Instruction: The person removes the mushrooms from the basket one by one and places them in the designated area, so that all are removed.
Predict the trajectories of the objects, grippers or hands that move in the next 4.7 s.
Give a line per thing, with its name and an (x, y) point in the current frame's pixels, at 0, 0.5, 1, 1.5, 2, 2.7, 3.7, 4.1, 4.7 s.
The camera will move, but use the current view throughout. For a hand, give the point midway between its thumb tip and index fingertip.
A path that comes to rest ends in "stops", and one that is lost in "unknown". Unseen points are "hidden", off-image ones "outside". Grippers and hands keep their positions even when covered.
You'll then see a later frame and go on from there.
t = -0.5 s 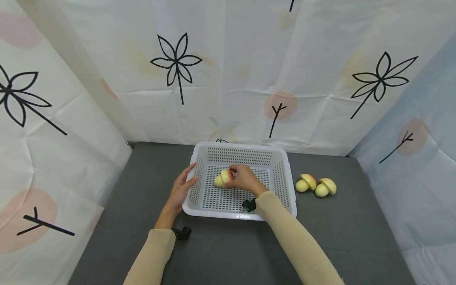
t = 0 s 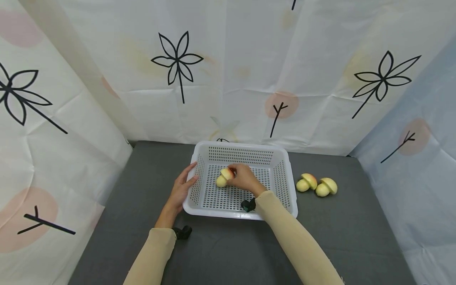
yellow toy mushroom with reddish cap: (225, 177) (226, 177) (228, 176) (228, 175) (228, 173) (230, 170) (264, 166) (284, 165) (319, 171)
right hand: (226, 176) (228, 174) (224, 175) (224, 176) (225, 175) (226, 172) (262, 167) (283, 167) (319, 172)

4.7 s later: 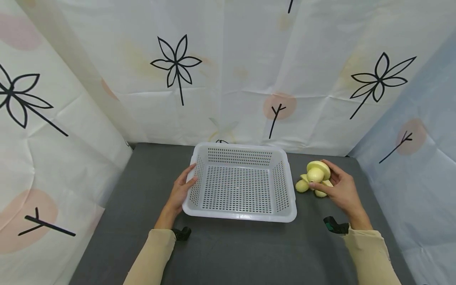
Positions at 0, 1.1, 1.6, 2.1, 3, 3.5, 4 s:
yellow toy mushroom with reddish cap: (317, 172) (363, 192) (356, 196) (349, 193) (344, 194) stops
right hand: (317, 172) (362, 191) (356, 195) (350, 193) stops

